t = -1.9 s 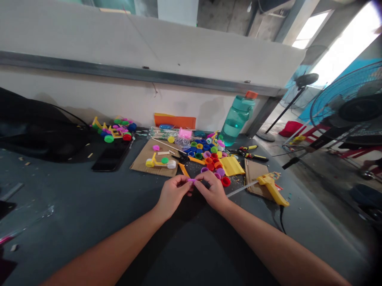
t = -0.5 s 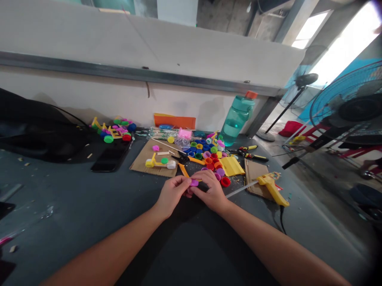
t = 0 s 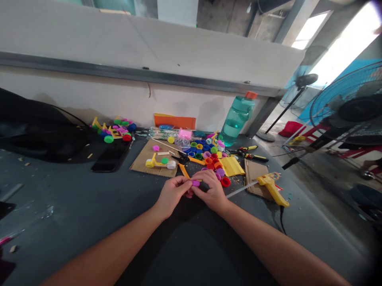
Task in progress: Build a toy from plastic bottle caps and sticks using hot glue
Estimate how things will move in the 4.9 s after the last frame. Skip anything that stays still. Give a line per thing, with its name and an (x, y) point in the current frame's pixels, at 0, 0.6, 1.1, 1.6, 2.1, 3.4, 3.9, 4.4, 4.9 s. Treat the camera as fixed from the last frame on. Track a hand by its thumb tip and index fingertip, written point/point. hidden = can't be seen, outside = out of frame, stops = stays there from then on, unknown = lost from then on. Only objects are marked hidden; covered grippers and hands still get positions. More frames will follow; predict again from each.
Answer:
right hand: (193, 186)/(191, 181) (193, 185)/(192, 179) (196, 182)/(194, 182) (195, 183)/(195, 185) (198, 180)/(195, 183) (196, 183)/(196, 178) (197, 180)/(195, 182) (197, 181)/(194, 178) (194, 186)/(192, 179)

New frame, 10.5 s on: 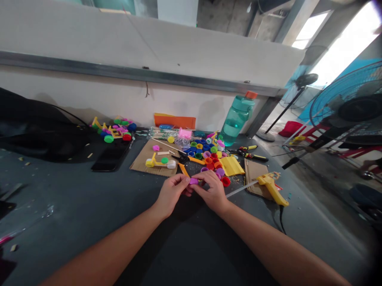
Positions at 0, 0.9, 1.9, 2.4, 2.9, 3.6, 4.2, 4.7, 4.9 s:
purple bottle-cap wheel on a yellow axle: (193, 181) (192, 182) (192, 181) (193, 180) (194, 181) (194, 181) (193, 176) stops
left hand: (190, 179)/(192, 184) (190, 178)/(191, 184) (190, 178)/(190, 176) (190, 178)/(191, 183) (193, 180)/(193, 182) (192, 179)/(194, 184) (186, 175)/(189, 175) (186, 177)/(187, 188) (181, 176)/(183, 174)
right hand: (193, 184)/(192, 179) (192, 185)/(192, 180) (192, 185)/(192, 178) (193, 183)/(192, 179) (193, 183)/(192, 179) (193, 183)/(192, 179) (197, 179)/(195, 175) stops

